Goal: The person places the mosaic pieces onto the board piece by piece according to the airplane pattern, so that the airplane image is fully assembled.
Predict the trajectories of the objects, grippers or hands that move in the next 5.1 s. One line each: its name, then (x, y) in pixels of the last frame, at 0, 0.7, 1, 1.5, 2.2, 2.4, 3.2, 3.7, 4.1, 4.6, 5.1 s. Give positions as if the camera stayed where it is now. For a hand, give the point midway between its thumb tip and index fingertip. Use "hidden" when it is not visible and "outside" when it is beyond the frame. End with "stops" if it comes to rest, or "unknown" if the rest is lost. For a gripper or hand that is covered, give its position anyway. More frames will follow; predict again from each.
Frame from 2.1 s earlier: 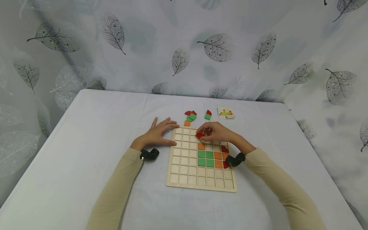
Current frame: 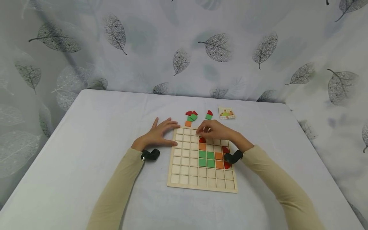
orange square tile: (188, 124) (188, 124) (188, 124) (188, 124) (189, 124) (190, 123) (196, 126) (198, 133) (201, 137) (202, 145) (202, 153)
right hand: (200, 134) (192, 126) (190, 125) (189, 123) (190, 121) (192, 121) (199, 123) (201, 129) (203, 134) (205, 143) (205, 150)

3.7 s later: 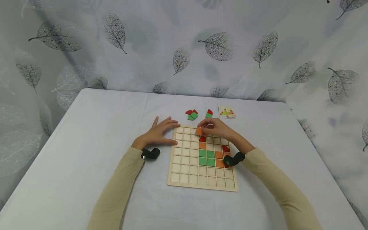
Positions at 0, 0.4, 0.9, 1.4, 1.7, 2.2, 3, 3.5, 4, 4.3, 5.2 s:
orange square tile: (198, 132) (201, 136) (202, 144) (202, 152) (203, 156) (202, 165) (202, 171) stops
right hand: (201, 128) (203, 133) (205, 142) (205, 149) (205, 154) (205, 162) (203, 169) (203, 161) (203, 150) (206, 144) (211, 127)

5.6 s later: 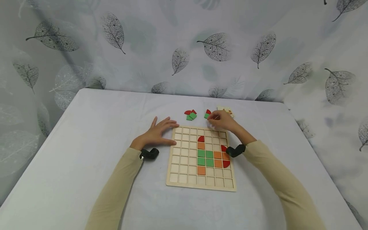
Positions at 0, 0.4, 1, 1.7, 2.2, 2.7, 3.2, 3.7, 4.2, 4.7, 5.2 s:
red quarter-circle tile: (208, 112) (208, 112) (208, 113) (207, 116) (207, 118) (210, 120) (209, 122) (206, 128) (205, 134) (205, 140) (205, 149)
green square tile: (206, 116) (206, 116) (206, 116) (205, 121) (204, 124) stops
right hand: (210, 121) (210, 114) (210, 113) (208, 116) (208, 119) (211, 119) (211, 120) (209, 125) (208, 131) (206, 137) (207, 147)

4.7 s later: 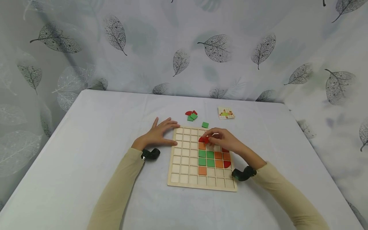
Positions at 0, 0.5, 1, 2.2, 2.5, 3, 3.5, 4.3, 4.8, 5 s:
red quarter-circle tile: (206, 141) (206, 149) (205, 156) (202, 180) stops
right hand: (207, 138) (208, 147) (207, 154) (206, 177) (205, 180) (202, 182) (204, 180) (201, 165) (201, 152) (201, 145)

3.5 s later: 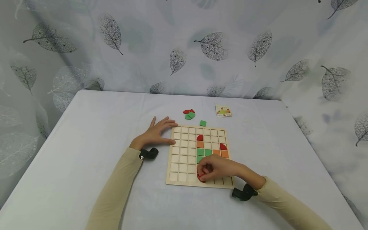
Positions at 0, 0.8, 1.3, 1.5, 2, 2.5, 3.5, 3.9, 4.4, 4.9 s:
green square tile: (203, 123) (203, 123) (203, 123) (203, 123) (203, 123) (203, 123) (203, 123) (201, 124) (198, 131) (195, 139)
right hand: (202, 178) (199, 163) (199, 150) (199, 144) (201, 130) (203, 123) (204, 121) (204, 121) (200, 128) (198, 136)

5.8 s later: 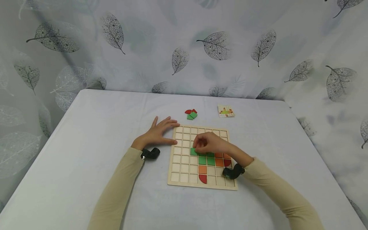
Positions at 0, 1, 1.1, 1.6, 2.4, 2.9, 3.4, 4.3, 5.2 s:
green square tile: (193, 115) (193, 115) (193, 115) (193, 115) (193, 115) (193, 115) (193, 117) (195, 119) (196, 129)
right hand: (196, 149) (195, 148) (195, 147) (197, 137) (199, 121) (197, 118) (196, 117) (197, 120) (197, 129)

